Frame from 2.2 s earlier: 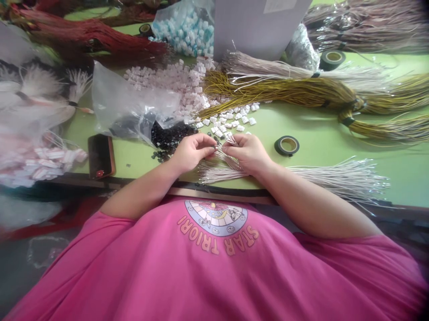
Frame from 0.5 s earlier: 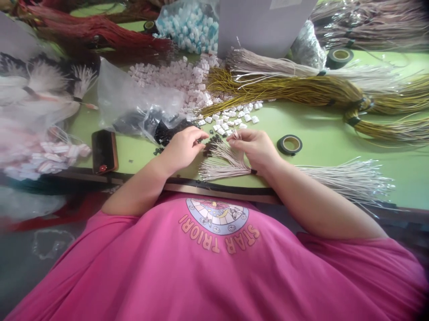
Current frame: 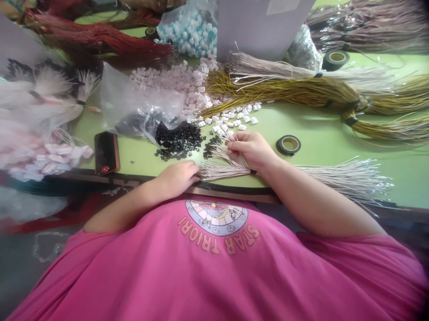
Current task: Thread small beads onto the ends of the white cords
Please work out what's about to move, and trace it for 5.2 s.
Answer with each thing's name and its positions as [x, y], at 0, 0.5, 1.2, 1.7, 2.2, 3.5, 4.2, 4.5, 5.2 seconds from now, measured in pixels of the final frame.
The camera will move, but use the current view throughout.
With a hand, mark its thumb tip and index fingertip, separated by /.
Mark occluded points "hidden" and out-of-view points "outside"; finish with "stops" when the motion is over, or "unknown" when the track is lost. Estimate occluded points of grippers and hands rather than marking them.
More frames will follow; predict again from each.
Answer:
left hand: [198, 177]/[198, 178] [221, 151]/[219, 146] [221, 150]/[218, 145] [220, 150]/[219, 145] [219, 150]/[218, 146] [181, 177]/[181, 178] [219, 146]/[217, 144] [219, 147]/[215, 143] [219, 151]/[218, 148]

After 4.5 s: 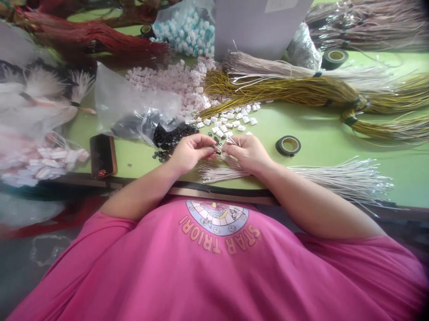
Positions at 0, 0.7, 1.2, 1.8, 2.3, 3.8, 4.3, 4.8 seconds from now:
handful of small black beads: hidden hidden [181, 140] [184, 142] [181, 140] hidden hidden [199, 151]
left hand: [218, 150]/[214, 145] [218, 154]/[217, 150] [187, 152]/[183, 139] [189, 144]/[184, 141] [190, 123]/[187, 133] [216, 148]/[216, 143] [217, 148]/[218, 145] [208, 143]/[215, 140]
right hand: [224, 148]/[228, 155] [221, 149]/[226, 157] [227, 143]/[228, 146] [228, 143]/[229, 144] [227, 145]/[227, 146] [223, 146]/[227, 154] [220, 145]/[222, 152] [228, 144]/[226, 143]

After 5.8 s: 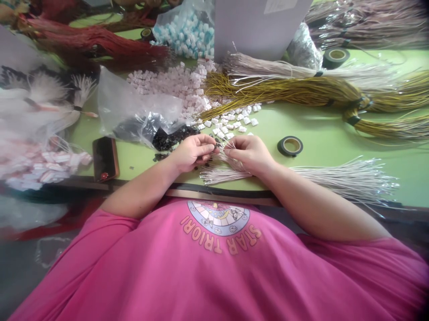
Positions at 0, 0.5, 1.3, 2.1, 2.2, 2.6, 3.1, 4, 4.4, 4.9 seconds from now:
left hand: [217, 148]/[213, 145] [218, 151]/[217, 146] [217, 150]/[219, 148] [212, 141]/[217, 143] [212, 145]/[219, 142] [218, 152]/[219, 141] [219, 153]/[218, 148] [221, 155]/[221, 151] [211, 141]/[211, 143] [209, 152]/[211, 146]

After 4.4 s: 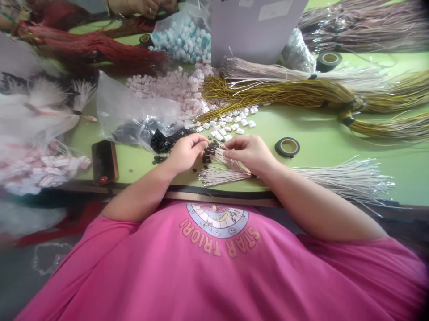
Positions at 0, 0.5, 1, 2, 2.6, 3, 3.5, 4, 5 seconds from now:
left hand: [209, 143]/[209, 145] [207, 155]/[209, 148] [212, 144]/[212, 150] [216, 156]/[212, 149] [217, 155]/[214, 149] [222, 160]/[219, 155] [201, 148]/[203, 141] [212, 141]/[211, 156] [214, 150]/[211, 149]

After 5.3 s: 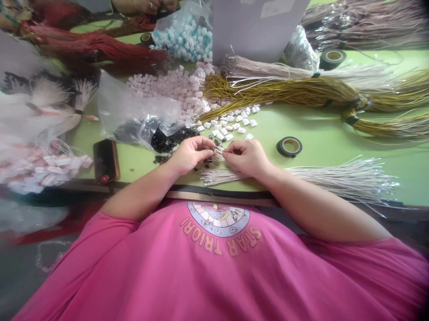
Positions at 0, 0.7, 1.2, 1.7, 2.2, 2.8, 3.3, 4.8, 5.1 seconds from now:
left hand: [216, 153]/[214, 147] [217, 154]/[214, 149] [218, 154]/[217, 151] [202, 146]/[203, 144] [208, 139]/[216, 147] [210, 156]/[212, 150] [216, 153]/[212, 153] [219, 156]/[218, 151] [221, 157]/[219, 153]

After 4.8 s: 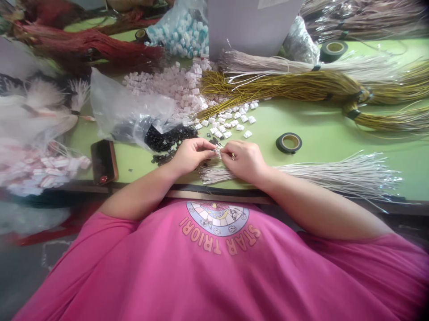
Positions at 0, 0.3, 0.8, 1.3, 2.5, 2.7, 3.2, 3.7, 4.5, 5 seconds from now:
bundle of white cords: [223, 168] [222, 167] [219, 165] [215, 169] [216, 168] [216, 168] [226, 166] [229, 166] [234, 164] [233, 163]
left hand: [218, 154]/[216, 150] [219, 155]/[218, 151] [211, 149]/[215, 146] [207, 155]/[207, 154] [195, 139]/[195, 142] [195, 139]/[197, 142] [211, 162]/[214, 163] [216, 163]/[217, 161] [219, 167]/[216, 171] [212, 157]/[210, 155]
right hand: [225, 153]/[223, 158] [224, 153]/[223, 159] [222, 155]/[217, 154] [219, 168]/[217, 163] [224, 166]/[220, 164] [222, 167]/[216, 163] [227, 162]/[222, 161] [220, 157]/[224, 159] [223, 150]/[226, 149] [223, 152]/[225, 151]

